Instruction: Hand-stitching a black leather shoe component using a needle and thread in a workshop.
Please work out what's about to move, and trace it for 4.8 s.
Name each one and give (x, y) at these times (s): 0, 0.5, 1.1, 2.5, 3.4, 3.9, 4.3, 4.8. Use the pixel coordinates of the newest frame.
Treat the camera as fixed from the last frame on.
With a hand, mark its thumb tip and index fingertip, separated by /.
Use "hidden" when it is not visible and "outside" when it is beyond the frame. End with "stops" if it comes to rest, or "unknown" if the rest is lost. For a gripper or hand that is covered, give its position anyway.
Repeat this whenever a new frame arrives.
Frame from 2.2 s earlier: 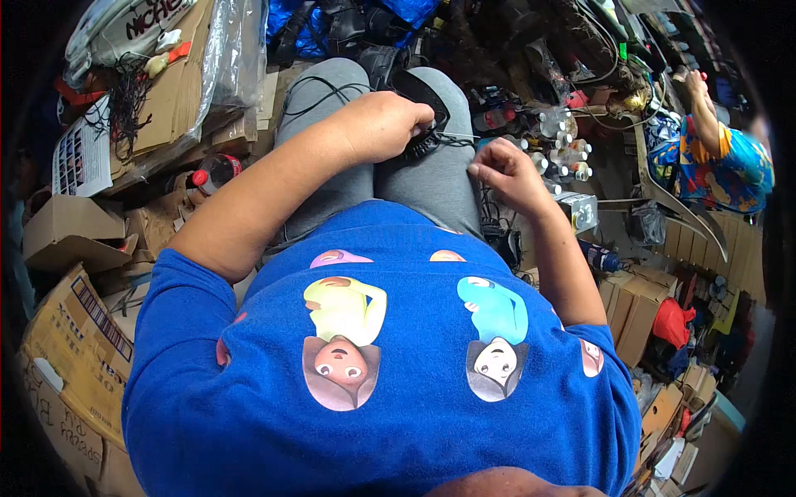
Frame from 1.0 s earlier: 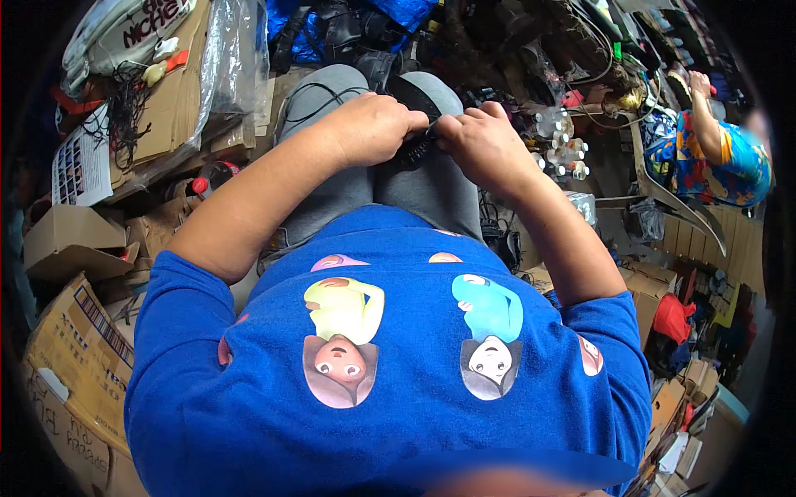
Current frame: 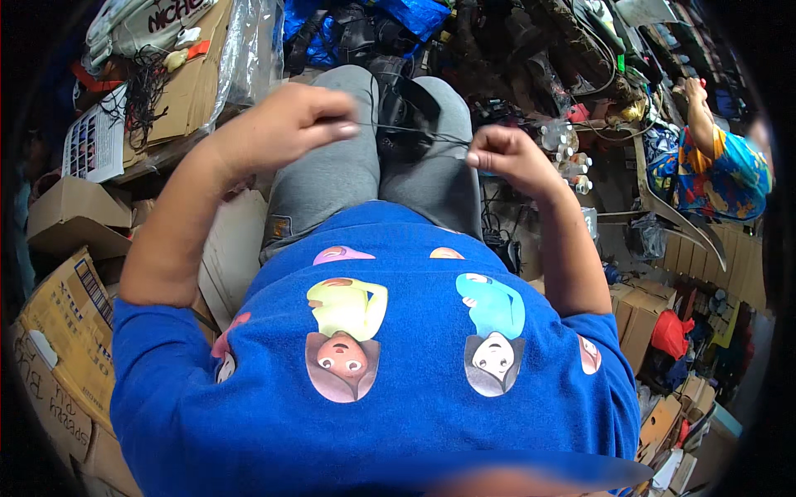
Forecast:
black leather shoe upper: (405, 114) (405, 114) (417, 137) (410, 117) (410, 117) (410, 138) (417, 144) (421, 136)
black thread with needles: (400, 129) (403, 125) (442, 140) (434, 140) (393, 123) (455, 149) (453, 153) (452, 146)
left hand: (344, 125)/(337, 126) (233, 76)/(237, 55) (428, 140)/(431, 134) (377, 148)/(378, 129) (303, 39)/(287, 66) (415, 114)/(418, 103) (438, 133)/(432, 119) (432, 127)/(440, 125)
right hand: (476, 155)/(479, 157) (548, 208)/(550, 201) (454, 147)/(450, 137) (520, 134)/(511, 137) (522, 199)/(528, 211) (475, 135)/(476, 133) (463, 164)/(482, 168) (474, 159)/(462, 144)

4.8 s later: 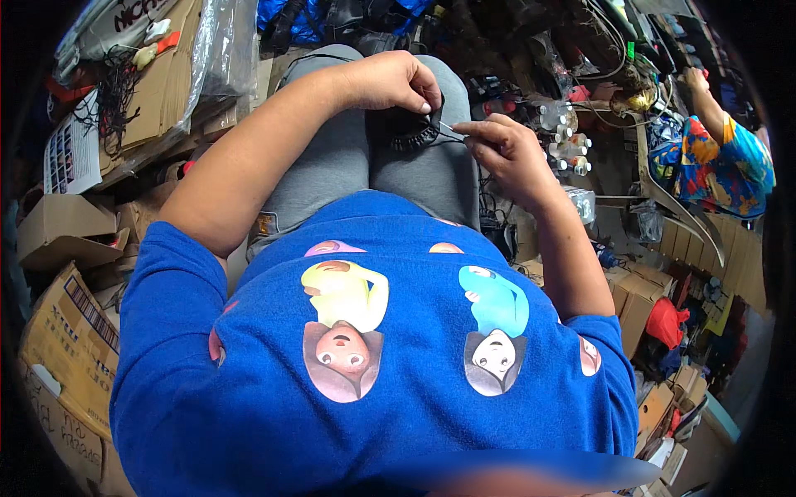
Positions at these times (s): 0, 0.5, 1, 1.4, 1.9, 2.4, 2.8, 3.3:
black leather shoe upper: (413, 122) (411, 121) (408, 121) (408, 121) (409, 122) (407, 121) (407, 117) (403, 104)
black thread with needles: (448, 132) (446, 133) (440, 132) (440, 133) (439, 131) (440, 124) (426, 119) (417, 124)
left hand: (426, 112)/(434, 108) (423, 112)/(434, 109) (423, 111)/(433, 108) (421, 112)/(432, 109) (424, 114)/(434, 110) (419, 119)/(436, 112) (404, 100)/(427, 93) (372, 128)/(386, 122)
right hand: (471, 146)/(459, 130) (470, 141)/(457, 128) (463, 139)/(452, 126) (461, 136)/(451, 125) (459, 137)/(450, 128) (462, 130)/(447, 122) (447, 138)/(437, 120) (446, 159)/(433, 131)

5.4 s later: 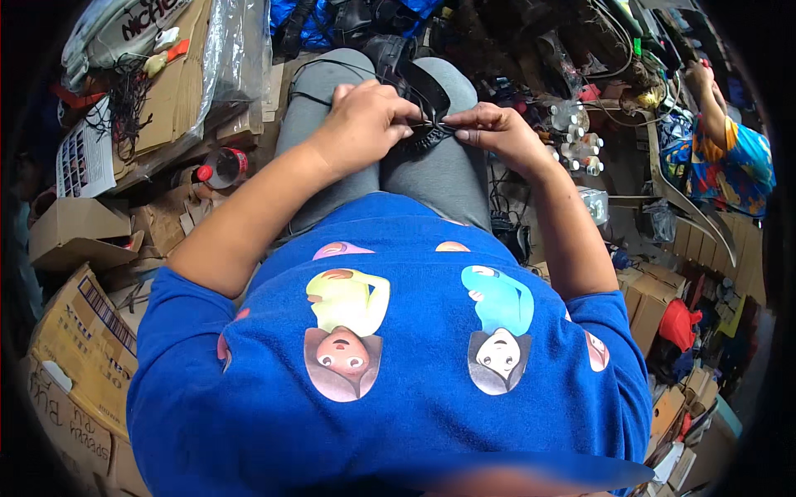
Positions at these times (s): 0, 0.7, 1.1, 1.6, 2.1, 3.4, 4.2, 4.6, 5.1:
black leather shoe upper: (420, 99) (424, 100) (424, 89) (419, 85) (411, 100) (423, 126) (414, 129) stops
black thread with needles: (430, 123) (439, 121) (459, 132) (448, 124) (410, 120) (462, 123) (442, 125) (443, 127) (435, 120)
left hand: (404, 131)/(414, 120) (410, 122)/(404, 116) (415, 119)/(417, 114) (411, 119)/(417, 115) (323, 120)/(336, 113) (430, 116)/(444, 96) (429, 122)/(439, 115) (421, 125)/(440, 121) (423, 115)/(428, 107)
right hand: (459, 137)/(446, 121) (465, 125)/(466, 123) (490, 145)/(493, 143) (466, 129)/(471, 121) (504, 135)/(503, 133) (478, 124)/(474, 112) (455, 138)/(450, 125) (467, 136)/(451, 132) (456, 128)/(445, 120)

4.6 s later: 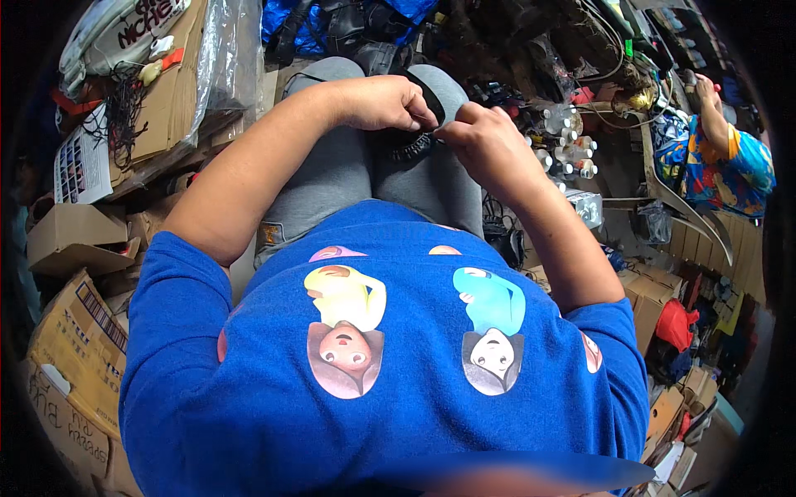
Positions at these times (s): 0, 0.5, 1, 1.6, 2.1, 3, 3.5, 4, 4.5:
black leather shoe upper: (408, 137) (405, 131) (397, 106) (397, 106) (397, 106) (349, 71) (337, 60) (406, 74) (408, 68)
black thread with needles: (434, 133) (426, 127) (409, 126) (404, 120) (369, 73) stops
left hand: (413, 131)/(433, 127) (416, 121)/(420, 113) (358, 147)/(352, 134) (310, 45)/(294, 84) (366, 52)/(339, 46) (303, 67)/(292, 54) (295, 44)/(283, 37) (364, 60)/(354, 47) (363, 45)/(351, 49)
right hand: (459, 142)/(444, 138) (449, 134)/(437, 127) (589, 129)/(570, 119) (511, 156)/(522, 162) (480, 103)/(474, 73) (389, 123)/(402, 108) (376, 117)/(392, 117) (435, 116)/(443, 127) (427, 109)/(435, 118)

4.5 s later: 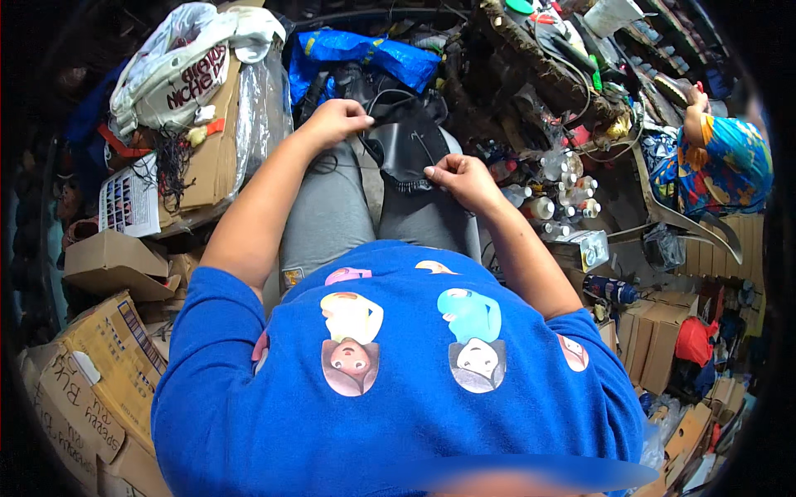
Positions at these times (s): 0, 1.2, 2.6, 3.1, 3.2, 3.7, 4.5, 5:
black leather shoe upper: (405, 142) (401, 175) (403, 174) (402, 174) (404, 173) (403, 177) (405, 153) (405, 153)
black thread with needles: (424, 149) hidden (425, 179) (425, 178) (425, 176) (417, 174) stops
left hand: (371, 122)/(362, 126) (408, 158)/(412, 150) (418, 168)/(431, 167) (417, 168)/(430, 168) (418, 170)/(431, 168) (411, 162)/(422, 153) (394, 180)/(403, 172) (391, 178)/(403, 173)
right hand: (426, 174)/(435, 181) (418, 170)/(433, 167) (459, 186)/(447, 178) (455, 188)/(439, 177) (457, 184)/(440, 174) (436, 183)/(430, 173) (452, 187)/(433, 178) (450, 184)/(432, 177)

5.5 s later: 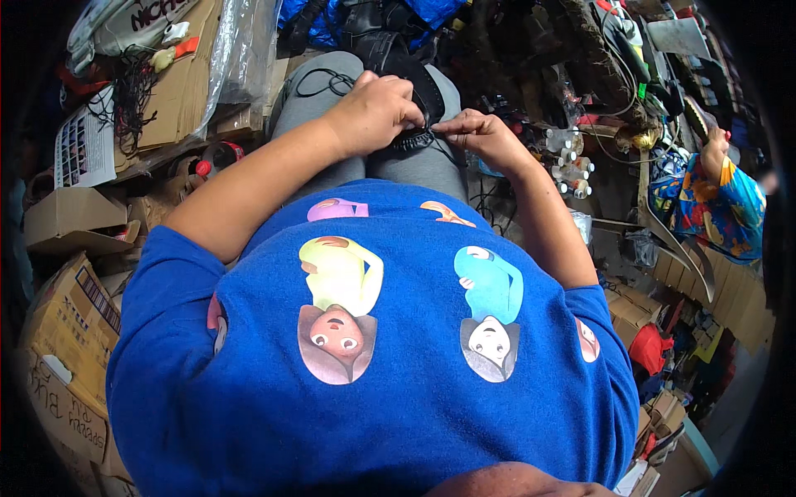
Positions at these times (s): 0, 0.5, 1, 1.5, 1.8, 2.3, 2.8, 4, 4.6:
black leather shoe upper: (420, 97) (420, 94) (416, 96) (417, 86) (412, 86) (409, 85) (401, 93) (411, 105) (407, 127)
black thread with needles: (432, 133) (424, 127) (423, 127) (442, 144) (441, 144) (428, 129) (381, 120) (434, 118) (428, 129)
left hand: (405, 127)/(416, 124) (412, 127)/(410, 115) (394, 121)/(393, 119) (410, 127)/(411, 123) (407, 129)/(411, 129) (404, 128)/(408, 125) (283, 110)/(293, 106) (408, 119)/(424, 98) (414, 125)/(424, 120)
right hand: (449, 143)/(435, 129) (435, 137)/(433, 129) (451, 138)/(453, 133) (462, 155)/(466, 144) (482, 124)/(486, 119) (448, 136)/(446, 134) (513, 141)/(514, 141) (456, 125)/(454, 114) (440, 139)/(438, 129)

